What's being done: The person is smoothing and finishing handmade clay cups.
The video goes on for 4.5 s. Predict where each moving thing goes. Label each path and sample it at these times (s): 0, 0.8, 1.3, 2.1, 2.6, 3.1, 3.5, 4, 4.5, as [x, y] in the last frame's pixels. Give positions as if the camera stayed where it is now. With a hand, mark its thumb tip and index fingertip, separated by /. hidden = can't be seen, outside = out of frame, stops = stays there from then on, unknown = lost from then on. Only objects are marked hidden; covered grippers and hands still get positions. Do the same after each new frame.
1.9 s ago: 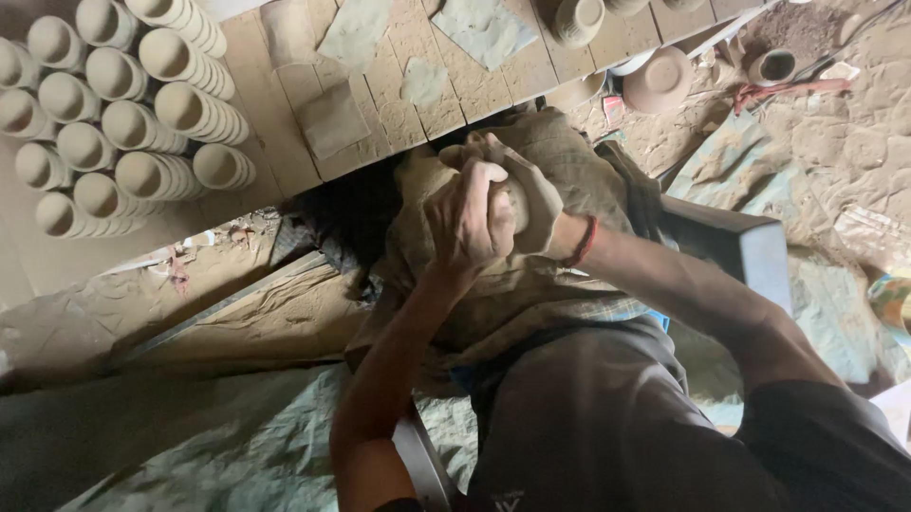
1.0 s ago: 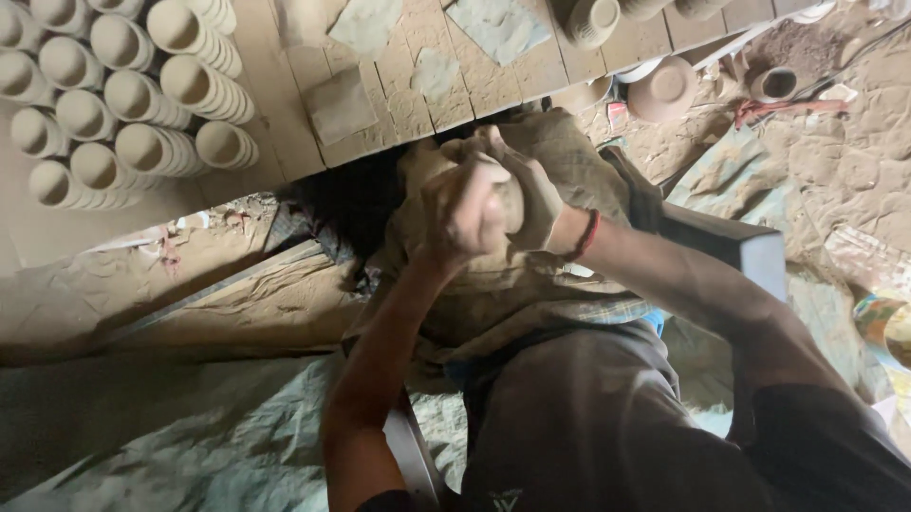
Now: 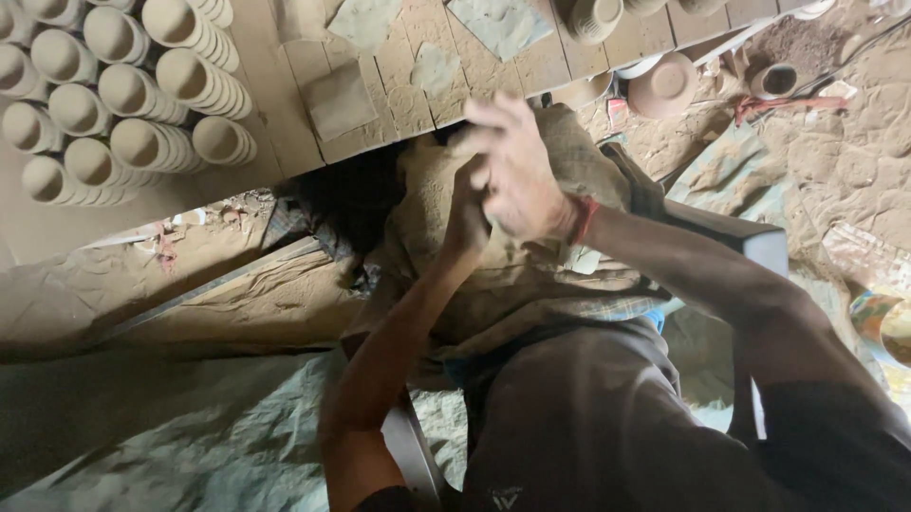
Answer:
ribbed clay cup: hidden hidden [484, 187] [494, 205] [500, 216] [475, 193] [459, 177] [507, 187] [505, 185]
dusty sandpaper sheet: [494, 213] [472, 199] [510, 188] [520, 199] [527, 206] [529, 190] [530, 177] [538, 188] [532, 201]
left hand: [469, 166]/[494, 153] [464, 159]/[476, 138] [483, 167]/[474, 153] [483, 174]/[495, 167] [489, 195]/[500, 186] [488, 178]/[500, 159] [422, 152]/[454, 149] [490, 174]/[498, 160] [496, 163]/[513, 153]
right hand: [492, 181]/[468, 143] [456, 136]/[454, 100] [488, 107]/[454, 86] [481, 242]/[463, 201] [472, 174]/[452, 159] [503, 214]/[472, 184] [518, 97]/[489, 124] [505, 113]/[465, 137] [493, 223]/[486, 180]

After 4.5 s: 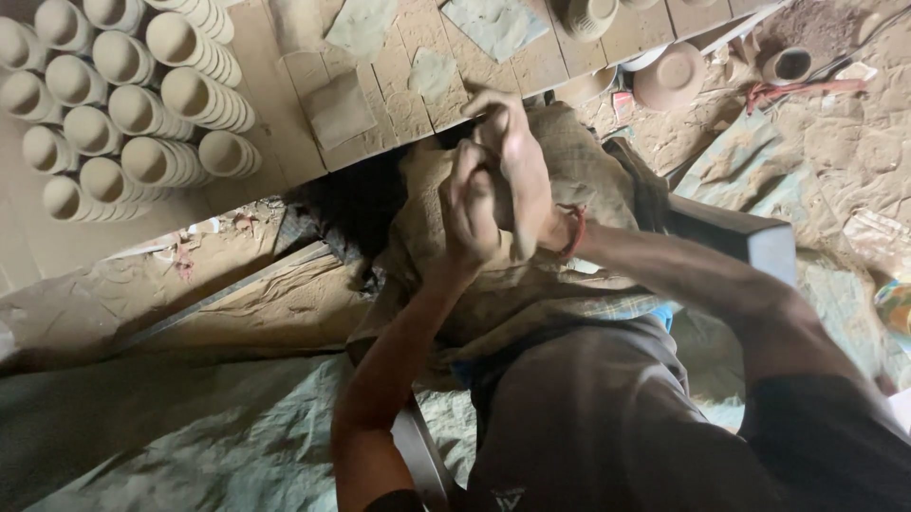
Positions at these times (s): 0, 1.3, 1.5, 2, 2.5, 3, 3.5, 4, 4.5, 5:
ribbed clay cup: [492, 195] [483, 207] [482, 209] [464, 181] [506, 185] [469, 183] [517, 181] [514, 188] [517, 192] [520, 193]
dusty sandpaper sheet: [520, 210] [492, 231] [487, 234] [532, 180] [540, 186] [540, 180] [549, 185] [553, 187] stops
left hand: [482, 175]/[500, 163] [561, 88]/[587, 62] [468, 173]/[485, 149] [441, 165]/[461, 143] [510, 175]/[497, 147] [431, 171]/[465, 146] [520, 194]/[509, 153] [529, 187]/[495, 151] [545, 204]/[504, 165] [538, 199]/[502, 163]
right hand: [482, 234]/[473, 191] [497, 166]/[454, 164] [493, 190]/[455, 165] [499, 116]/[479, 136] [503, 102]/[477, 135] [521, 94]/[498, 132] [506, 105]/[492, 143] [511, 111]/[472, 128] [501, 125]/[489, 143] [511, 121]/[480, 134]

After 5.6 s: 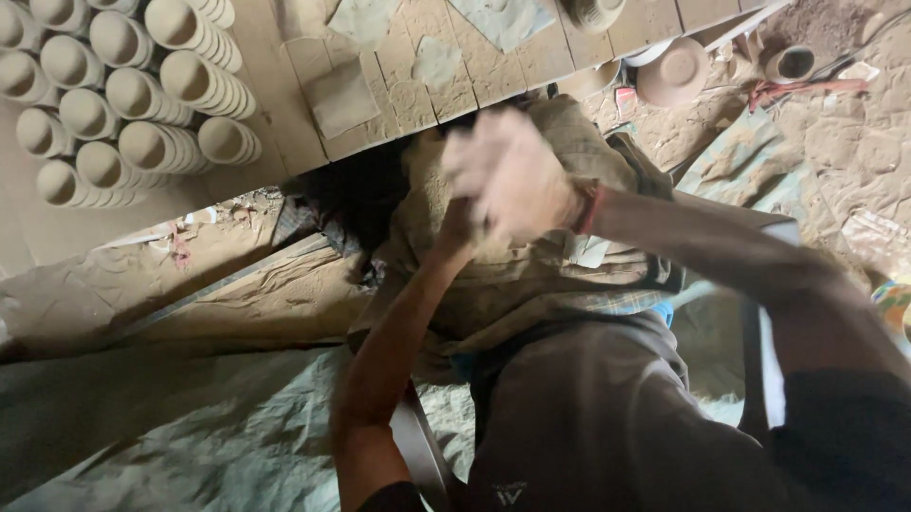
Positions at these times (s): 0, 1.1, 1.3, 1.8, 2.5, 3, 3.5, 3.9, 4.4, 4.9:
ribbed clay cup: hidden hidden hidden [512, 213] [517, 192] [466, 172] [507, 173] [545, 165] [525, 174] hidden
dusty sandpaper sheet: hidden hidden hidden [526, 202] [536, 139] [572, 142] [572, 153] [572, 166] [556, 181] hidden
left hand: [501, 162]/[512, 124] [497, 170]/[516, 137] [498, 183]/[508, 151] [533, 215]/[528, 176] [518, 164]/[501, 139] [432, 143]/[457, 137] [476, 144]/[508, 145] [544, 170]/[533, 141] [526, 150]/[516, 129] [507, 146]/[512, 119]
right hand: [479, 137]/[435, 149] [481, 196]/[474, 170] [478, 266]/[461, 232] [525, 245]/[515, 207] [513, 78]/[484, 96] [558, 83]/[544, 95] [558, 87]/[533, 111] [529, 98]/[484, 126] [537, 90]/[482, 113] [515, 118]/[473, 152]

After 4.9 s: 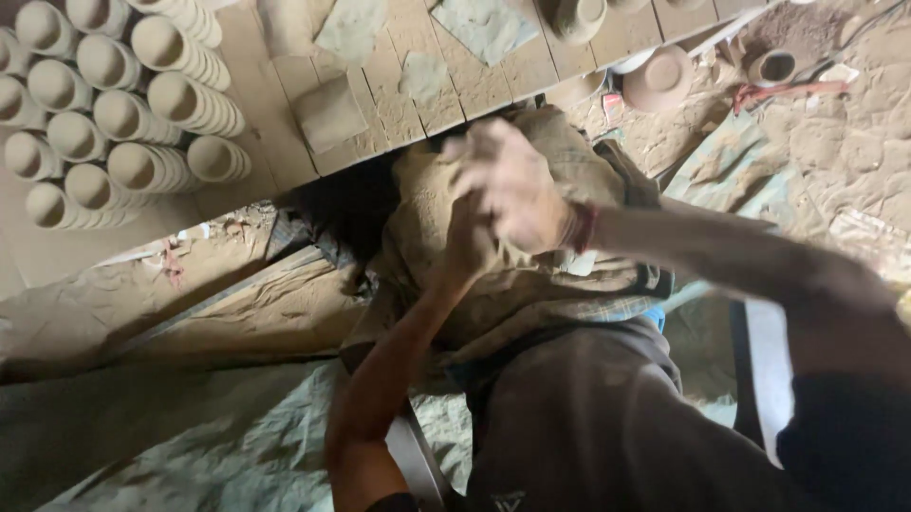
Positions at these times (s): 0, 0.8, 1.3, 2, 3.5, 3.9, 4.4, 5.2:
ribbed clay cup: hidden hidden [473, 183] [452, 191] hidden [507, 201] [484, 186] [447, 161]
dusty sandpaper sheet: hidden hidden [533, 155] [549, 162] hidden [526, 183] [481, 203] [555, 142]
left hand: [483, 170]/[489, 143] [477, 167]/[489, 131] [474, 155]/[476, 146] [411, 158]/[452, 157] [567, 157]/[551, 130] [498, 187]/[485, 149] [471, 150]/[505, 131] [473, 137]/[479, 161]
right hand: [487, 144]/[446, 179] [484, 159]/[443, 132] [499, 103]/[489, 118] [515, 114]/[494, 133] [502, 238]/[468, 197] [503, 129]/[469, 131] [473, 151]/[464, 106] [542, 58]/[516, 31]

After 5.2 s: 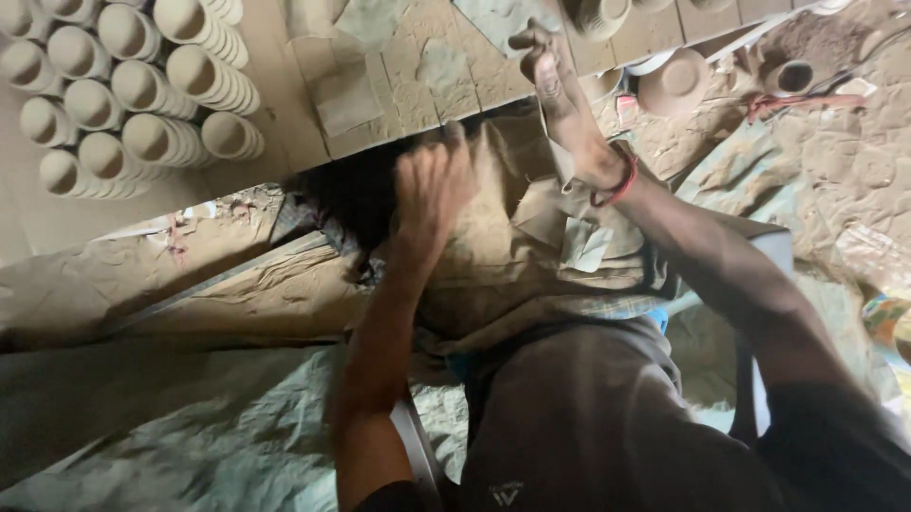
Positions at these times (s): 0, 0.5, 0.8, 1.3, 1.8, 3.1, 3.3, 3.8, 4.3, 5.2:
ribbed clay cup: [450, 164] [457, 182] [482, 163] [504, 173] [491, 166] [516, 165] [519, 167] [527, 170] [518, 163] [518, 171]
dusty sandpaper sheet: [557, 149] [563, 149] [571, 149] [563, 167] [542, 158] [546, 168] [553, 170] [551, 163] [542, 162] [539, 150]
left hand: [476, 141]/[481, 165] [426, 147]/[468, 148] [437, 149]/[470, 140] [475, 168]/[504, 142] [461, 156]/[485, 146] [522, 188]/[501, 139] [522, 190]/[502, 140] [530, 191]/[512, 141] [521, 188]/[501, 137] [531, 196]/[500, 140]
right hand: [547, 67]/[522, 41] [572, 71]/[527, 89] [599, 65]/[543, 69] [580, 79]/[538, 112] [544, 140]/[518, 108] [558, 150]/[511, 113] [569, 133]/[510, 119] [558, 141]/[533, 99] [563, 133]/[519, 116] [550, 160]/[519, 111]

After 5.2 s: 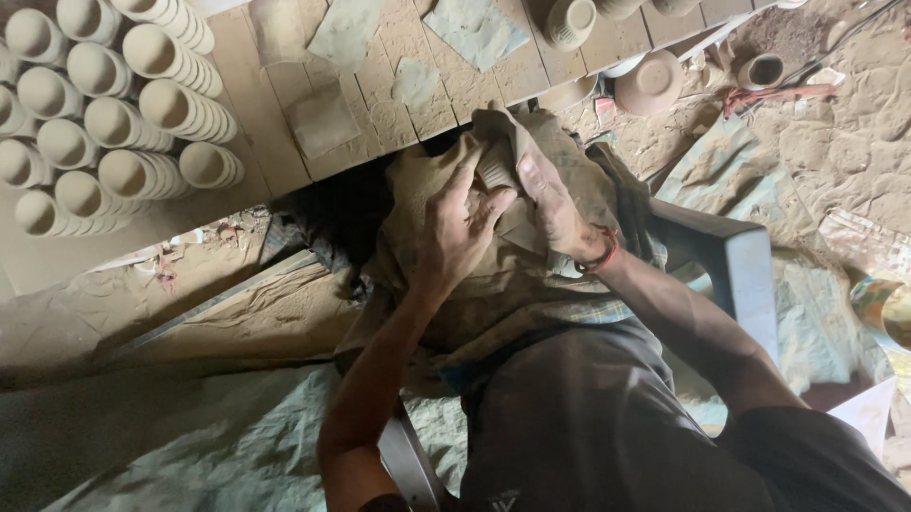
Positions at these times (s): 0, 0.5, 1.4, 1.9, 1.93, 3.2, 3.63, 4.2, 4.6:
ribbed clay cup: [497, 171] [505, 176] [517, 171] [525, 158] [528, 155] [533, 164] [535, 152] [525, 160] [522, 153]
dusty sandpaper sheet: [515, 149] [521, 145] [532, 151] [548, 139] [549, 137] [551, 145] [548, 123] [544, 133] [546, 132]
left hand: [511, 195]/[477, 140] [520, 202]/[498, 145] [528, 200]/[501, 146] [523, 189]/[509, 143] [517, 183]/[514, 150] [535, 189]/[525, 158] [537, 181]/[537, 141] [531, 189]/[501, 130] [530, 185]/[521, 137]
right hand: [526, 160]/[494, 110] [531, 156]/[501, 116] [553, 179]/[511, 133] [555, 162]/[540, 95] [556, 165]/[545, 96] [566, 173]/[551, 103] [570, 151]/[539, 92] [564, 165]/[542, 97] [564, 161]/[541, 88]

